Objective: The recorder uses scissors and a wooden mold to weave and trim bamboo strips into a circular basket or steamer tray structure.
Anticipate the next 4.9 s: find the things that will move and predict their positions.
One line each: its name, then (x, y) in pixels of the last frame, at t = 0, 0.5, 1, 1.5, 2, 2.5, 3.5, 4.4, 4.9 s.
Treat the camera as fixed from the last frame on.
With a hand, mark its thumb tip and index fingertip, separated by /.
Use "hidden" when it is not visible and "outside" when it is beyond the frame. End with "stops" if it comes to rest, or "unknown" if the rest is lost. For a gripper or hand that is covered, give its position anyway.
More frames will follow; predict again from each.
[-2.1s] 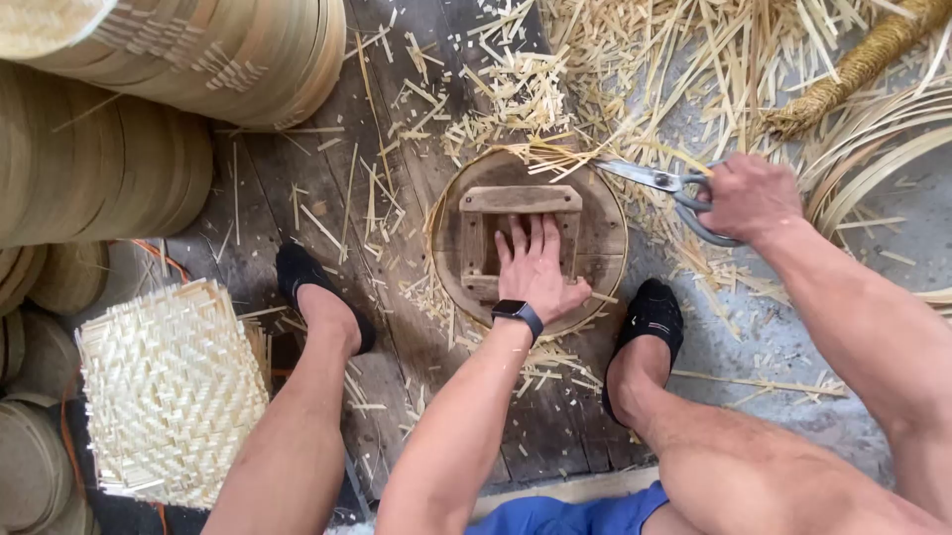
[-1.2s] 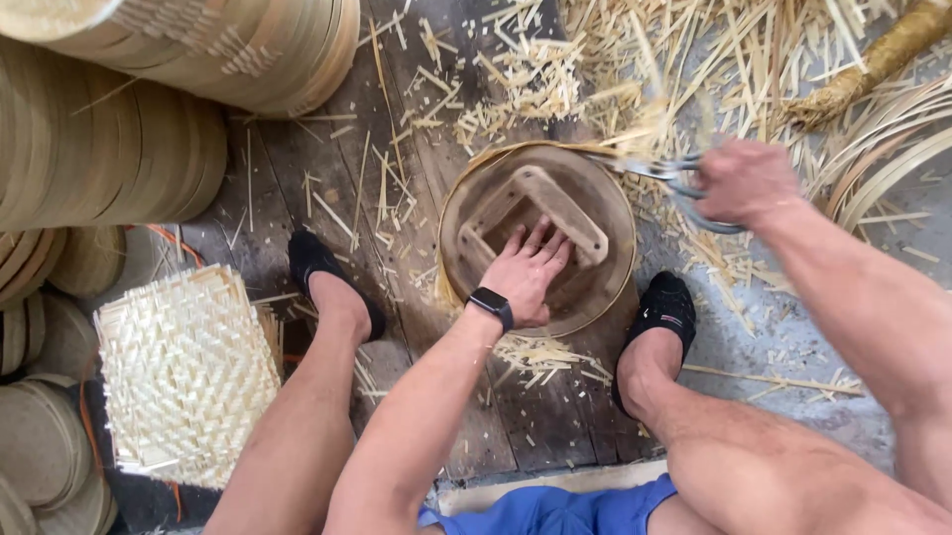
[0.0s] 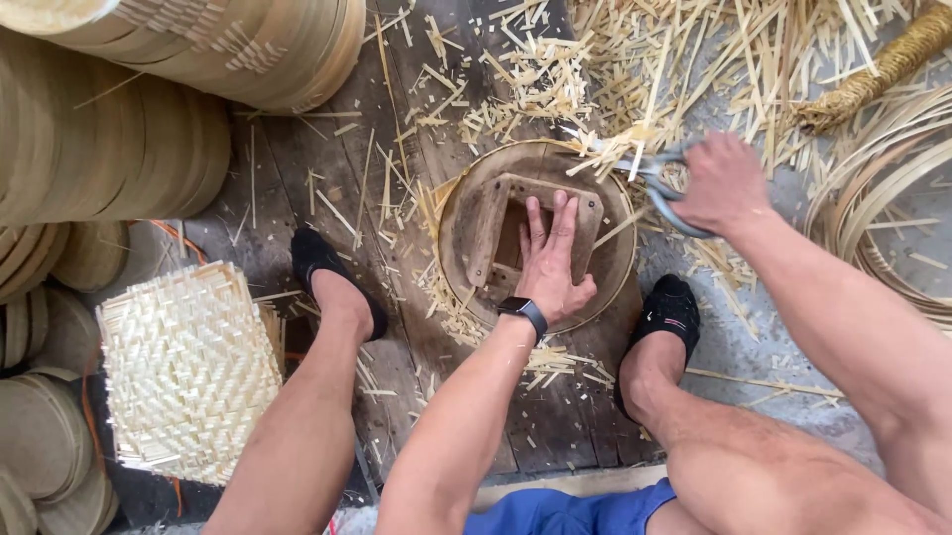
large metal scissors: (649, 165) (635, 164) (629, 165) (631, 160) (627, 152) (628, 157) (639, 157) (754, 144) (754, 144)
left hand: (588, 281)/(569, 195) (567, 300)/(587, 226) (597, 247)/(525, 203) (597, 284)/(551, 215) (570, 310)/(566, 232) (544, 319)/(573, 251) (549, 315)/(570, 269) (596, 151)/(572, 148) (471, 204)/(466, 201)
right hand: (651, 186)/(698, 167) (646, 191)/(681, 151) (643, 198)/(686, 162) (651, 192)/(690, 156) (646, 182)/(682, 150) (645, 183)/(684, 148) (654, 180)/(693, 162) (628, 207)/(637, 212) (638, 254)/(641, 255)

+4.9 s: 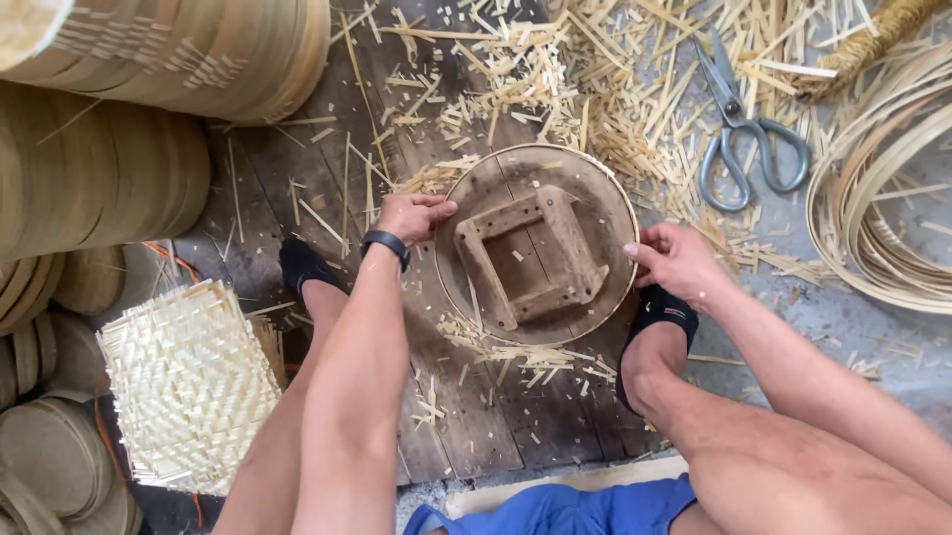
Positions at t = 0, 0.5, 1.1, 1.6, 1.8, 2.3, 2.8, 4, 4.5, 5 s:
round wooden mold: (535, 245) (537, 241) (545, 212) (550, 208) (541, 193) (621, 240) (581, 236) (515, 231) stops
round woven bamboo tray: (535, 245) (538, 241) (546, 211) (550, 208) (526, 190) (498, 168) (447, 194) (436, 50) outside outside
left hand: (453, 206)/(449, 202) (451, 281)/(448, 282) (519, 308)/(502, 310) (481, 269)/(486, 276) (475, 244)/(456, 250) (451, 214)/(428, 173) (293, 168)/(331, 187) (366, 203)/(387, 180) (42, 59)/(60, 33) (85, 89)/(22, 44)
right hand: (628, 247)/(632, 246) (627, 265)/(631, 258) (635, 248)/(643, 248) (605, 233)/(628, 196) (511, 224)/(526, 176) (744, 206)/(667, 139) (655, 217)/(592, 224) (634, 276)/(639, 278) stops

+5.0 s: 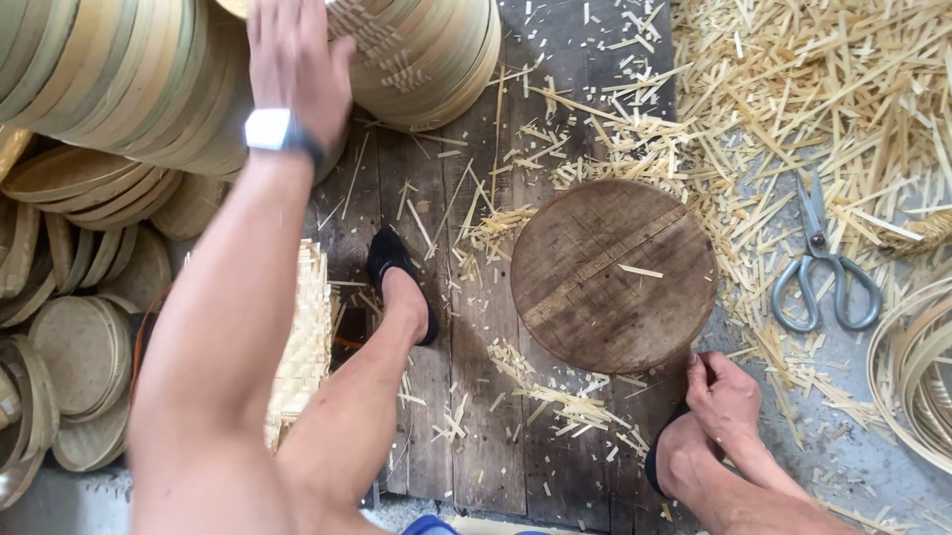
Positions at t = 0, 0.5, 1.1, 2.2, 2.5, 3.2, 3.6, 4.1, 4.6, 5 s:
square woven bamboo mat: (302, 339) (241, 331) (143, 266) (355, 350) (330, 306) (602, 261) (618, 259) (629, 259) (710, 281) (633, 267)
square woven bamboo mat: hidden hidden (181, 263) (648, 261) (639, 252) hidden hidden hidden hidden hidden
left hand: (342, 43)/outside (321, 339)/(290, 339) (129, 302)/(122, 333) (542, 295)/(521, 291) (411, 350)/(380, 279) (312, 358)/(255, 307) (534, 291)/(480, 274) (541, 278)/(520, 267) (682, 383)/(686, 373) (543, 276)/(525, 272)
right hand: (692, 357)/(696, 361) (698, 359)/(701, 361) (697, 355)/(702, 357) (792, 328)/(776, 319) (743, 347)/(742, 337) (712, 361)/(671, 343) (679, 315)/(705, 281) (716, 274)/(768, 241) (626, 328)/(626, 278) (633, 326)/(637, 276)

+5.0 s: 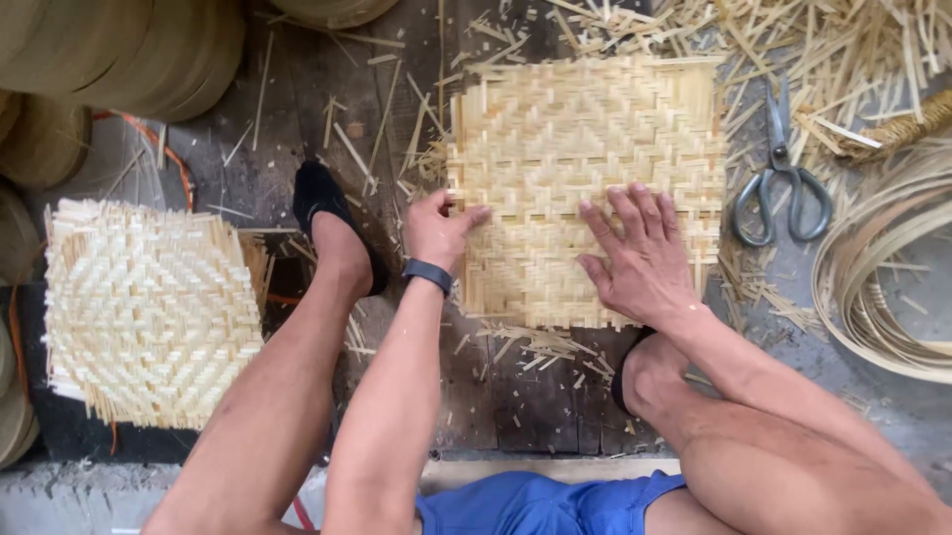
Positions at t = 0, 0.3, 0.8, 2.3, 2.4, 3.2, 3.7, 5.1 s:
square woven bamboo mat: (586, 193) (576, 192) (574, 189) (591, 250) stops
thin bamboo hoop: hidden hidden hidden (738, 31) (707, 45) (783, 362) (757, 307) (634, 120)
left hand: (485, 210)/(465, 207) (480, 211)/(462, 202) (475, 208)/(453, 204) (540, 174)/(613, 136) (526, 191)/(579, 157) (529, 142)/(558, 259) (523, 179)/(604, 214) (407, 141)/(441, 188)
right hand: (584, 258)/(588, 203) (703, 226)/(734, 189) (829, 325)/(879, 305) outside outside/(925, 110) (591, 212)/(663, 222) (659, 188)/(741, 92) outside/(858, 99)

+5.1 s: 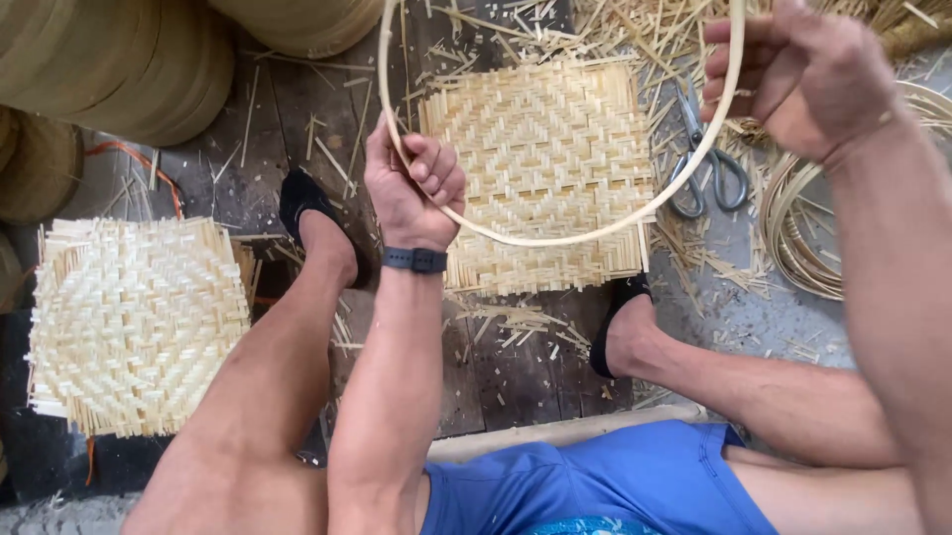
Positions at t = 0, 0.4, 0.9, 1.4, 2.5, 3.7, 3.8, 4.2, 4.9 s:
square woven bamboo mat: (538, 175) (538, 175) (538, 175) (538, 175) (538, 175) (559, 128) (566, 124) (552, 146) (539, 182)
thin bamboo hoop: (559, 74) (564, 121) (536, 142) (535, 170) (532, 172) (546, 179) (552, 178) (540, 189) (533, 198)
left hand: (379, 115)/(411, 149) (401, 114)/(418, 149) (383, 131)/(413, 129) (440, 192)/(425, 167) (439, 191)/(433, 189) (527, 81)/(528, 73) (531, 72)/(532, 66) (534, 65)/(517, 96) (531, 75)/(508, 103)
right hand: (764, 3)/(712, 48) (726, 28)/(690, 82) (676, 62)/(649, 91) (634, 164)/(638, 153) (630, 161)/(638, 156) (511, 255)/(507, 206) (513, 235)/(518, 198) (551, 77)/(552, 89) (603, 96)/(600, 145)

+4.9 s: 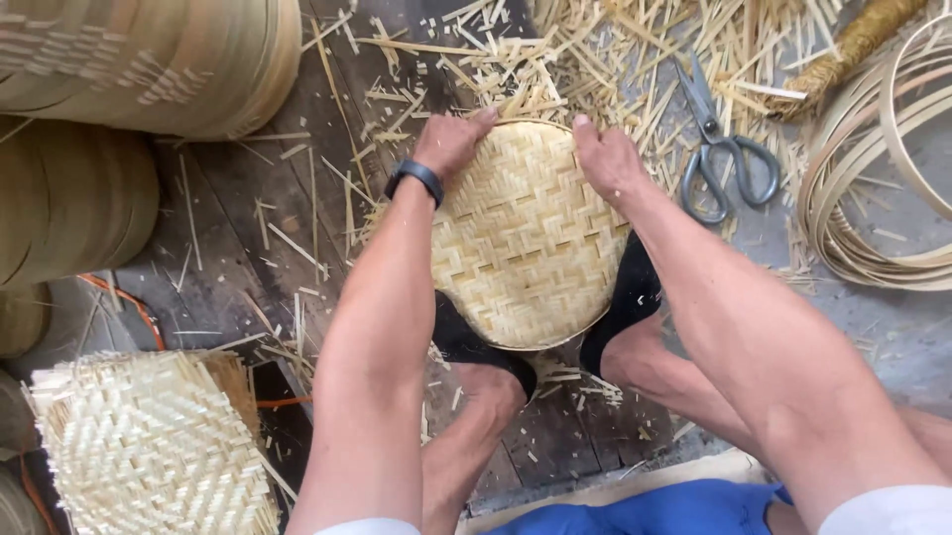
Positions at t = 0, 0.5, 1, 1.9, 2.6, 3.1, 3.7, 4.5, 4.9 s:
large metal scissors: (716, 138) (716, 138) (716, 138) (716, 138) (693, 156) (683, 218) (623, 168) (617, 160) (628, 165)
round wooden mold: hidden hidden hidden (530, 221) (523, 248) (518, 242) (526, 241) (522, 241) (517, 246)
square woven bamboo mat: (527, 233) (523, 236) (493, 165) (524, 216) (521, 245) (516, 239) (523, 237) (518, 239) (512, 243)
thin bamboo hoop: (527, 235) (523, 238) (493, 167) (524, 217) (521, 245) (516, 239) (523, 237) (518, 239) (512, 243)
left hand: (492, 110)/(476, 139) (424, 161)/(425, 195) (348, 184)/(362, 204) (326, 233)/(402, 209) (591, 240)/(516, 178) (583, 261)/(553, 195) (583, 271)/(559, 198) (557, 297)/(575, 253) (603, 259)/(523, 214)

